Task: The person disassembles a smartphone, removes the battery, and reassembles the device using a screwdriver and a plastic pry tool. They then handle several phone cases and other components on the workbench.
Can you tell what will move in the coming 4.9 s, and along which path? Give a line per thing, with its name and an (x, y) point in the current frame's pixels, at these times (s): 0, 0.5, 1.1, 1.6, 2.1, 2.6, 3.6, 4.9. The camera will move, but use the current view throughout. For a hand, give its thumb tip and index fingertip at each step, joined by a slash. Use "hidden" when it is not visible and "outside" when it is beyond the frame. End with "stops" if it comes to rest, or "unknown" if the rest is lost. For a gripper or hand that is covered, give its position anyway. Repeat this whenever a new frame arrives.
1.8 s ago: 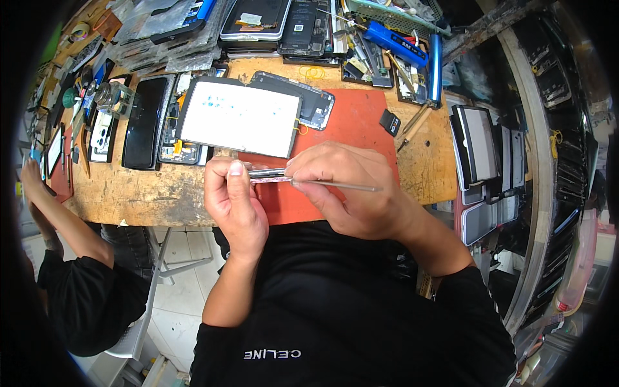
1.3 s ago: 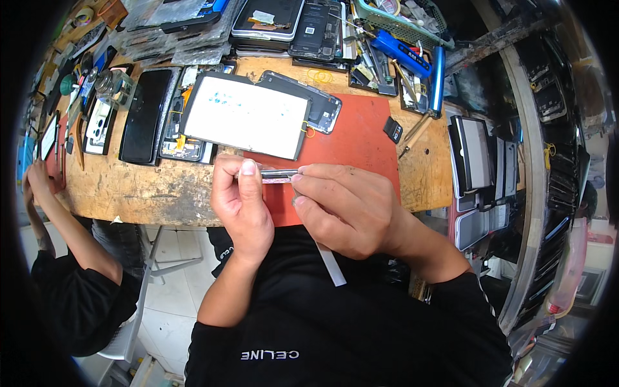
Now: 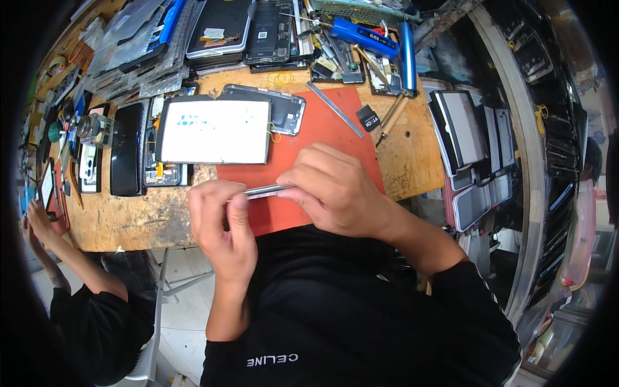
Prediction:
white smartphone with labeled screen: (261, 192) (272, 189) (282, 188) (275, 167) (264, 183) (259, 176) (278, 185) (281, 182)
left hand: (241, 191)/(236, 190) (248, 188)/(246, 188) (270, 188)/(272, 184) (246, 172)/(250, 159) (265, 180)/(260, 175) (200, 175)/(201, 157) (260, 181)/(254, 176) (238, 176)/(233, 169)
right hand: (288, 193)/(288, 183) (307, 188)/(314, 182) (309, 189)/(308, 183) (301, 176)/(305, 159) (292, 191)/(286, 174) (294, 190)/(297, 170) (295, 190)/(309, 184) (334, 189)/(332, 179)

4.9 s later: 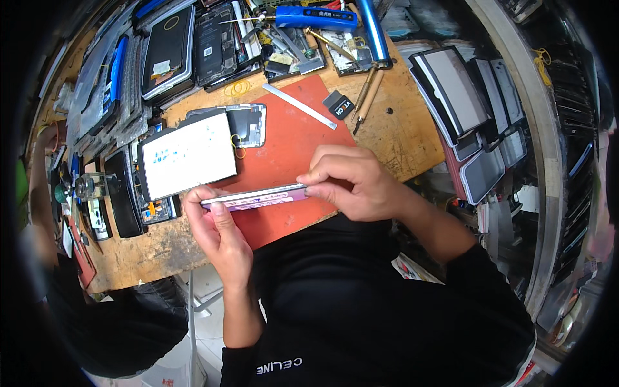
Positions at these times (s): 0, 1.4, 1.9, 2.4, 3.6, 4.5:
white smartphone with labeled screen: (256, 197) (228, 201) (215, 207) (241, 234) (234, 200) (246, 227)
left hand: (216, 201)/(211, 194) (210, 192)/(215, 184) (192, 212)/(199, 196) (264, 259)/(256, 251) (242, 192)/(231, 189) (260, 231)/(242, 242)
right hand: (314, 191)/(307, 183) (227, 195)/(224, 184) (243, 204)/(242, 196) (220, 149)/(225, 143) (239, 188)/(241, 182) (195, 148)/(198, 143)

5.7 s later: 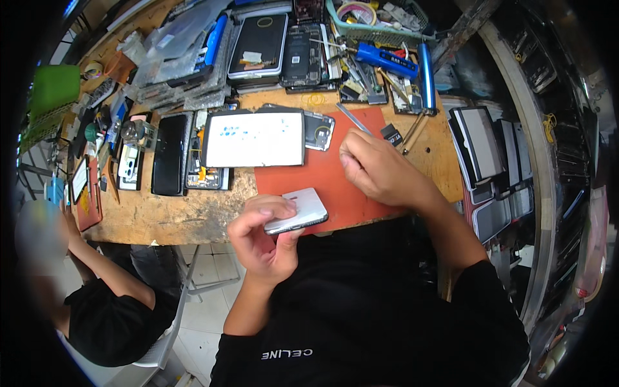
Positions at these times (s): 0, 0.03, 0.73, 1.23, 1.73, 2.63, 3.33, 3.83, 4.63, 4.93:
white smartphone with labeled screen: (298, 211) (298, 210) (315, 196) (348, 197) (327, 193) stops
silver precision screwdriver: hidden hidden hidden hidden hidden hidden (388, 158) (380, 161) (374, 170) (383, 164)
left hand: (301, 229)/(270, 216) (299, 224)/(266, 208) (326, 200)/(299, 174) (341, 200)/(351, 186) (349, 198)/(343, 184) (342, 204)/(334, 185) (344, 204)/(335, 180) (338, 204)/(330, 181) stops
right hand: (346, 161)/(352, 158) (345, 161)/(351, 157) (352, 202)/(355, 192) (368, 210)/(372, 182) (396, 81)/(394, 80) (338, 80)/(337, 73) (380, 157)/(389, 142) (378, 154)/(383, 142) (380, 161)/(374, 151) (391, 156)/(381, 141)

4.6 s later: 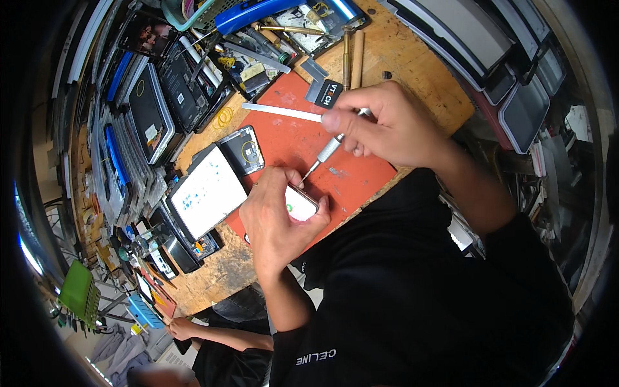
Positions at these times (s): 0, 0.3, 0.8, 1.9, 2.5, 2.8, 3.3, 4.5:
silver precision screwdriver: (332, 146) (330, 143) (330, 151) (332, 146) (334, 152) (334, 152) (338, 157) (332, 164)
right hand: (330, 133)/(320, 122) (331, 128)/(313, 113) (327, 143)/(306, 121) (334, 140)/(305, 112) (338, 142)/(306, 115) (337, 139)/(311, 120) (340, 144)/(322, 130) (335, 148)/(316, 137)

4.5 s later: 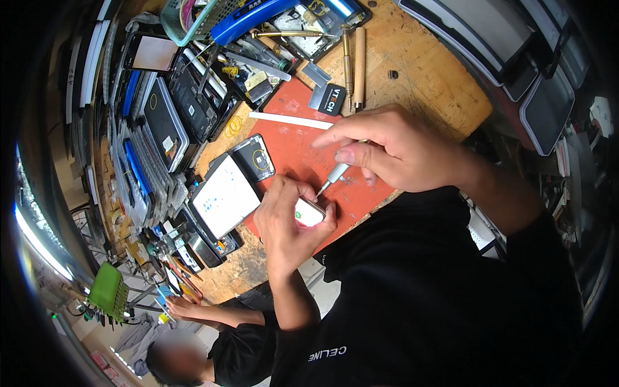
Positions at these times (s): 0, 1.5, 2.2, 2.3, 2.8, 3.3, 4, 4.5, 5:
white smartphone with labeled screen: (307, 213) (252, 253) (255, 252) (249, 251) (255, 253) (256, 258) (271, 257) (282, 221) (285, 226)
left hand: (328, 206)/(308, 198) (248, 258)/(251, 243) (248, 260)/(251, 246) (241, 259)/(244, 246) (257, 261)/(248, 243) (256, 266)/(254, 252) (266, 263)/(264, 260) (272, 226)/(266, 217) (274, 226)/(274, 226)
right hand: (340, 156)/(322, 144) (280, 253)/(255, 250) (289, 250)/(259, 247) (287, 252)/(256, 247) (280, 248)/(257, 250) (283, 256)/(271, 257) (289, 264)/(275, 265) (306, 224)/(316, 220) (311, 229)/(319, 228)

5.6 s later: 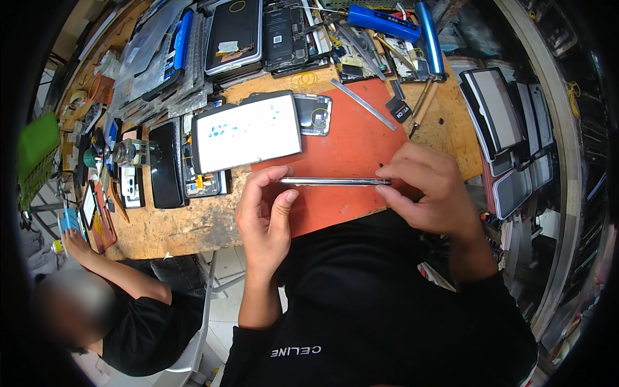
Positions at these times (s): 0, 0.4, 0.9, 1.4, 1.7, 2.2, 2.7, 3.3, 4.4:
white smartphone with labeled screen: (335, 181) (333, 186) (345, 192) (319, 170) (314, 185) (294, 148) (297, 140) (315, 128) (316, 132)
left hand: (293, 189)/(283, 169) (303, 184)/(295, 184) (318, 197)/(326, 190) (298, 171)/(295, 156) (298, 182)/(291, 177) (267, 158)/(274, 125) (302, 169)/(299, 154) (334, 183)/(343, 183) (315, 178)/(327, 190)
right hand: (385, 186)/(386, 174) (383, 192)/(384, 187) (374, 192)/(372, 184) (350, 178)/(353, 166) (346, 194)/(352, 186) (345, 186)/(358, 183) (359, 170)/(359, 182) (363, 152)/(353, 185) (334, 192)/(351, 187)

